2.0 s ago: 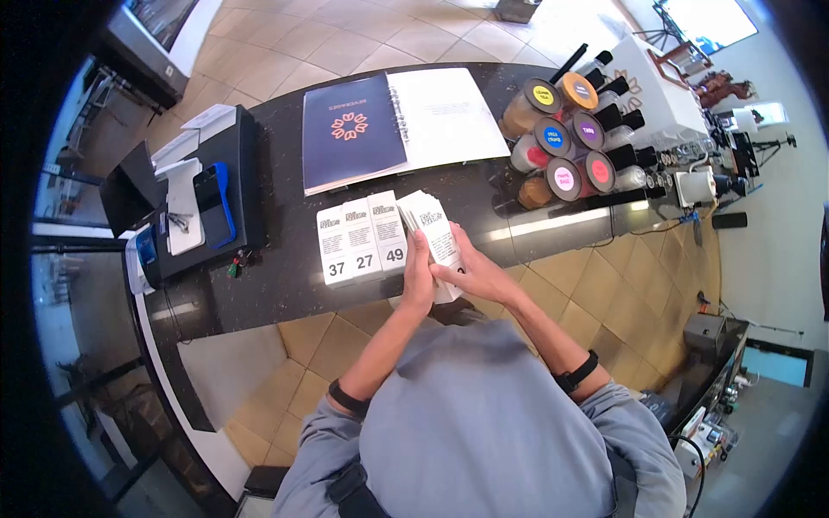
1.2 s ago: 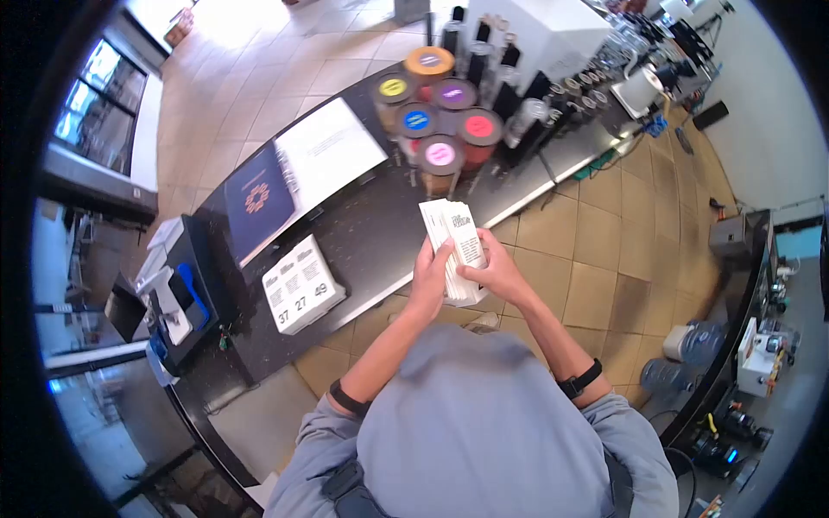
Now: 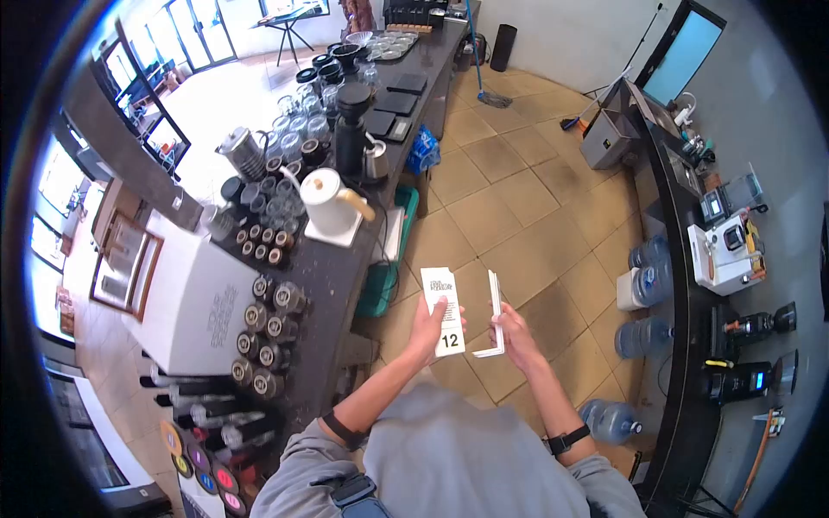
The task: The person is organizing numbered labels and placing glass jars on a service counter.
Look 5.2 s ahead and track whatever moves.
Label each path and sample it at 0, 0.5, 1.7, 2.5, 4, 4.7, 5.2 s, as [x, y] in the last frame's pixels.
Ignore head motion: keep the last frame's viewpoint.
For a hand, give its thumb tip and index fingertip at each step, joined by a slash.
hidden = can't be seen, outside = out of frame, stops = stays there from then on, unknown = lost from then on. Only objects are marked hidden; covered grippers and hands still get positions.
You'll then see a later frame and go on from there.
white number cards, 12 on top: [443, 311] [470, 197] [473, 68] [441, 44] [430, 45] stops
white number cards, 29 on top: [496, 315] [533, 194] [536, 63] [455, 36] [433, 38] stops
left hand: [443, 298]/[444, 292] [475, 182]/[475, 188] [471, 59]/[476, 63] [436, 39]/[436, 42] [429, 41]/[428, 46] [429, 34]/[428, 40] [428, 36]/[428, 47]
right hand: [494, 317]/[492, 304] [529, 191]/[527, 194] [536, 60]/[536, 65] [452, 36]/[453, 39] [432, 35]/[427, 37] [433, 35]/[426, 36] [438, 30]/[433, 35]

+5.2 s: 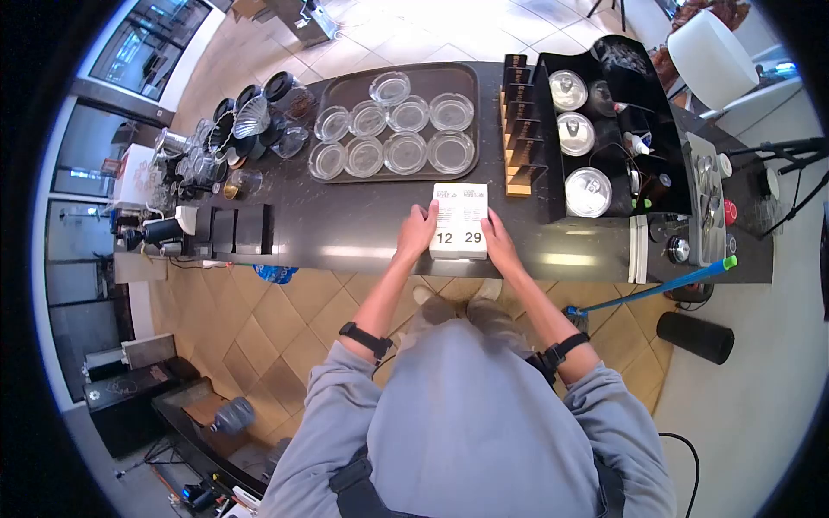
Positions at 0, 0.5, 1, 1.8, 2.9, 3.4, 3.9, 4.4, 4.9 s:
white number cards, 29 on top: [474, 219] [439, 236] stops
left hand: [438, 205]/[425, 215] [358, 290]/[357, 272] [308, 416]/[313, 417] [277, 417]/[279, 417] [188, 377]/[189, 375] [172, 347]/[176, 349] [130, 280]/[132, 280] [115, 248]/[115, 245] [117, 242]/[118, 240]
right hand: [485, 221]/[491, 210] [492, 241]/[505, 221] [337, 301]/[338, 302] [218, 331]/[221, 329] [175, 304]/[180, 303] [149, 291]/[152, 291] [128, 263]/[130, 263] [124, 234]/[128, 232] [122, 236]/[127, 234]

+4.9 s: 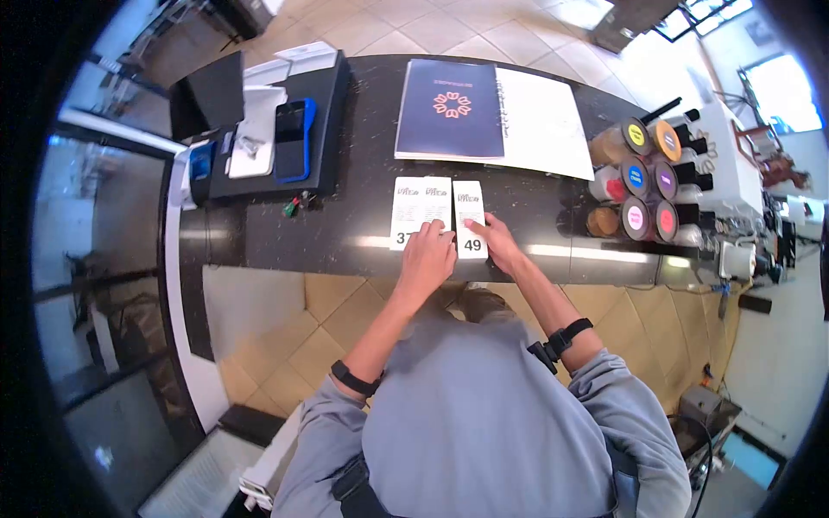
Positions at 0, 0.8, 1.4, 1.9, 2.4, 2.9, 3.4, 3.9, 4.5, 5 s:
white number cards, 49 on top: [470, 219] [578, 305] [652, 395] [687, 385] [711, 369] [742, 364] [755, 342] [764, 322] [774, 296] [772, 270]
white number cards, 32 on top: hidden hidden hidden [689, 370] [710, 357] [743, 351] [756, 331] [766, 315] [772, 292] [770, 269]
left hand: [453, 247]/[453, 236] [579, 287]/[579, 290] [658, 383]/[650, 386] [690, 378]/[684, 379] [712, 361]/[707, 361] [745, 352]/[741, 352] [758, 331]/[755, 332] [767, 321]/[766, 315] [774, 297]/[772, 291] [772, 271]/[769, 266]
right hand: [468, 221]/[469, 216] [583, 307]/[587, 287] [644, 393]/[650, 388] [683, 381]/[683, 381] [708, 366]/[708, 366] [742, 362]/[739, 360] [756, 342]/[754, 340] [765, 322]/[763, 320] [775, 294]/[772, 290] [777, 277]/[775, 275]

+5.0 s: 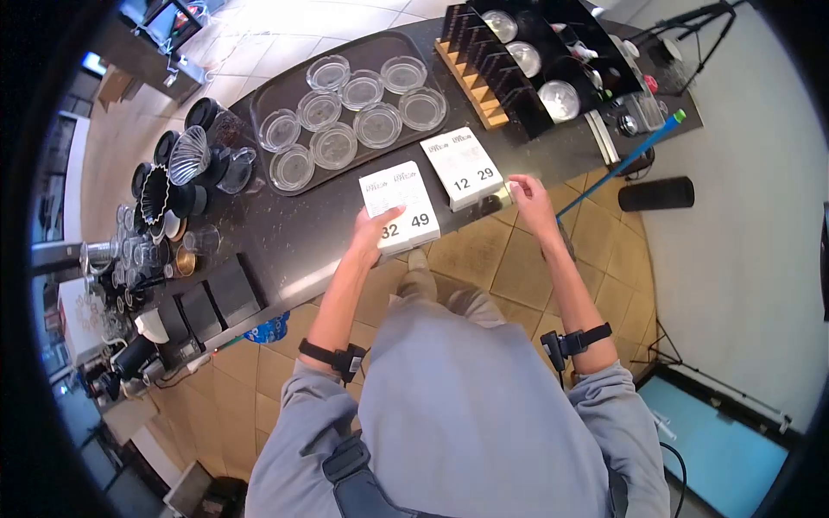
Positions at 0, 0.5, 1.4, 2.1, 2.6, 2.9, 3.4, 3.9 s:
white number cards, 49 on top: [413, 202] [417, 186] [424, 180] stops
white number cards, 32 on top: [383, 212] [388, 201] [397, 194] stops
left hand: [403, 209]/[396, 198] [414, 191]/[402, 185] [412, 180]/[380, 174] [409, 178]/[374, 170] [405, 175]/[374, 167] [400, 177]/[372, 170] stops
right hand: [511, 185]/[509, 180] [487, 152]/[485, 147] [467, 155]/[470, 137] [465, 157]/[468, 138] [465, 157]/[470, 137] [472, 151]/[474, 136] stops

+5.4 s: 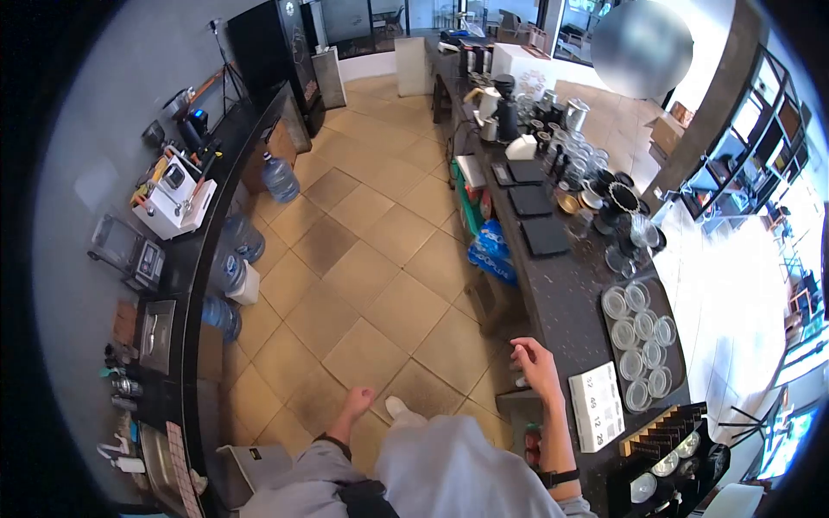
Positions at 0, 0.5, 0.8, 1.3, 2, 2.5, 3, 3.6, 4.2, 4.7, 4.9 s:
left hand: [372, 392]/[374, 394] [325, 355]/[331, 356] [308, 322]/[314, 325] [293, 272]/[298, 276] [300, 188]/[301, 190] [325, 137]/[325, 140] [327, 117]/[327, 118] [374, 79]/[374, 81] [402, 69]/[401, 72] [439, 38]/[443, 38] [442, 43]/[446, 43]
right hand: [519, 347]/[514, 344] [468, 340]/[468, 343] [460, 335]/[458, 339] [413, 237]/[413, 241] [404, 161]/[404, 165] [395, 145]/[395, 149] [395, 91]/[395, 96] [403, 95]/[402, 98] [437, 50]/[436, 53] [447, 47]/[446, 50] [448, 49]/[447, 51]

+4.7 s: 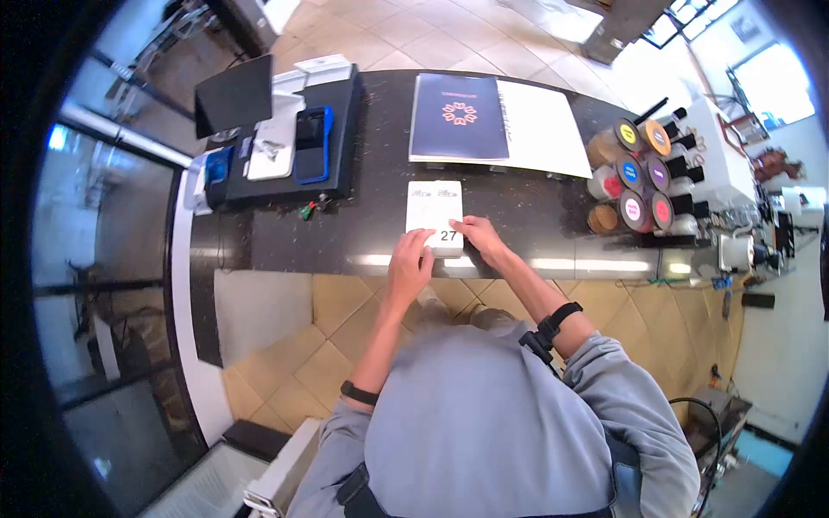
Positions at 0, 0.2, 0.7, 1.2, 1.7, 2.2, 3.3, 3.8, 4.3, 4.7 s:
white number cards, 27 on top: [448, 218] [464, 215] [534, 252] [610, 323] [651, 388] [695, 397] [742, 372] [759, 345] [769, 316] [775, 296]
white number cards, 45 on top: hidden hidden hidden hidden hidden [692, 383] [742, 361] [758, 336] [766, 309] [770, 291]
left hand: [428, 250]/[432, 234] [430, 239]/[429, 221] [523, 232]/[543, 238] [608, 306]/[611, 311] [658, 373]/[651, 378] [698, 386]/[693, 386] [746, 359]/[743, 359] [761, 334]/[758, 333] [768, 308]/[767, 305] [772, 289]/[769, 287]
right hand: [451, 222]/[451, 229] [467, 225]/[468, 229] [535, 266]/[529, 261] [596, 336]/[600, 320] [643, 393]/[644, 387] [697, 394]/[695, 397] [742, 371]/[740, 370] [759, 344]/[758, 344] [770, 315]/[767, 313] [775, 296]/[773, 292]

